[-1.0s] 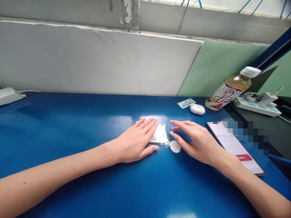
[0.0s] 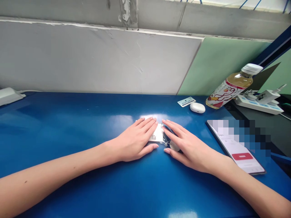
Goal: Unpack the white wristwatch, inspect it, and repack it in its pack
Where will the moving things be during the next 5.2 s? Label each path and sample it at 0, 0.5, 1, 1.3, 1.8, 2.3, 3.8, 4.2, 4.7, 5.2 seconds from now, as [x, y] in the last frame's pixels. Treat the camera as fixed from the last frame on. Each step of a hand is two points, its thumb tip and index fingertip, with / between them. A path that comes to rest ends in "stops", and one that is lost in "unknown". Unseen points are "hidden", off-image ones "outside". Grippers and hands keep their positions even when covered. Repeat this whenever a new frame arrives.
clear plastic pack with white card and round tag: [155, 133] [155, 133] [155, 133] [155, 133] [155, 132] [156, 133] [167, 140] [166, 145] [164, 144] [163, 141]
left hand: [157, 146]/[159, 126] [157, 147]/[159, 126] [157, 147]/[160, 126] [157, 143]/[161, 127] [157, 142]/[160, 127] [157, 142]/[160, 125] [156, 152]/[161, 117] [156, 142]/[160, 127] [154, 137]/[157, 128] [149, 133]/[153, 126]
right hand: [168, 150]/[161, 130] [169, 143]/[163, 132] [167, 146]/[161, 135] [165, 150]/[161, 141] [164, 143]/[161, 141] [169, 136]/[162, 131] [175, 124]/[174, 127] [174, 129]/[169, 124] [170, 142]/[163, 126] [168, 140]/[165, 125]

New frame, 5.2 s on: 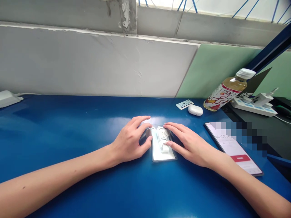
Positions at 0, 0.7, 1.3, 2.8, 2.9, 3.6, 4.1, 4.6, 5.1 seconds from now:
left hand: [149, 136]/[153, 129] [147, 133]/[149, 133] [145, 129]/[148, 128] [157, 156]/[158, 125] stops
right hand: [168, 144]/[164, 128] [168, 144]/[164, 127] [168, 144]/[165, 127] [171, 157]/[168, 124] stops

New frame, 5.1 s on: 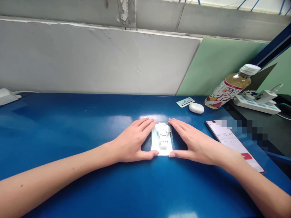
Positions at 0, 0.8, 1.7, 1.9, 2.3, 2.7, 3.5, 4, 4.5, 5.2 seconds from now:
clear plastic pack with white card and round tag: [161, 140] [161, 139] [161, 133] [160, 132] [159, 132] [160, 133] [160, 129] [159, 129] [159, 132] [160, 133]
white wristwatch: [163, 134] [162, 132] [165, 128] [165, 129] [165, 131] [166, 132] [165, 128] hidden hidden hidden
left hand: [157, 154]/[158, 123] [156, 152]/[159, 123] [152, 139]/[154, 123] [155, 143]/[154, 124] [151, 145]/[154, 122] [155, 148]/[155, 121] [151, 133]/[154, 122] [150, 136]/[157, 118] [153, 142]/[156, 123] [154, 143]/[155, 123]

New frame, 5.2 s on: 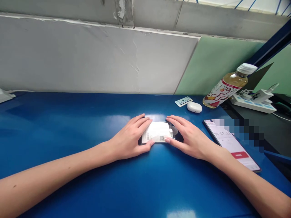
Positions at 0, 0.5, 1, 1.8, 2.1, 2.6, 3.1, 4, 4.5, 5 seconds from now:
left hand: [152, 143]/[153, 122] [153, 147]/[155, 129] [153, 147]/[156, 129] [151, 142]/[153, 125] stops
right hand: [167, 139]/[166, 120] [168, 137]/[161, 125] [176, 136]/[161, 126] [175, 130]/[170, 132] [173, 131]/[167, 125] [170, 133]/[165, 129] [169, 138]/[164, 130] [171, 137]/[168, 131] [168, 136]/[165, 131] [171, 138]/[168, 130]

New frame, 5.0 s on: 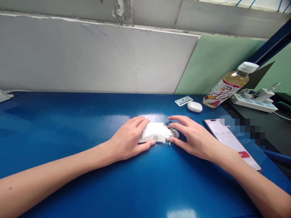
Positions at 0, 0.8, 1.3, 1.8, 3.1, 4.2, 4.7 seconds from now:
clear plastic pack with white card and round tag: [154, 133] [153, 133] [153, 133] [152, 132] [140, 123] stops
white wristwatch: [169, 132] [169, 131] [170, 131] [173, 125] [164, 98] [151, 103] [151, 103]
left hand: [153, 142]/[151, 126] [152, 142]/[151, 127] [152, 141]/[150, 127] [151, 140]/[148, 127] [152, 128]/[153, 126] [158, 123]/[167, 136] [157, 125]/[164, 137]
right hand: [170, 138]/[168, 130] [171, 137]/[169, 128] [170, 138]/[167, 129] [175, 130]/[170, 123] [150, 98]/[158, 111] [153, 99]/[140, 101] [157, 95]/[139, 100]

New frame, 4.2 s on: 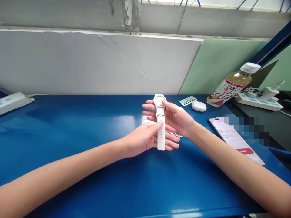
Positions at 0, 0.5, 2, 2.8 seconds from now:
white wristwatch: [160, 104] [159, 103] [167, 103] [168, 101]
left hand: [167, 121]/[175, 132] [165, 123]/[172, 134] [169, 124]/[168, 136] [165, 123]/[169, 136]
right hand: [161, 100]/[150, 102] [165, 96]/[149, 101] [159, 100]/[148, 105] [174, 93]/[150, 95]

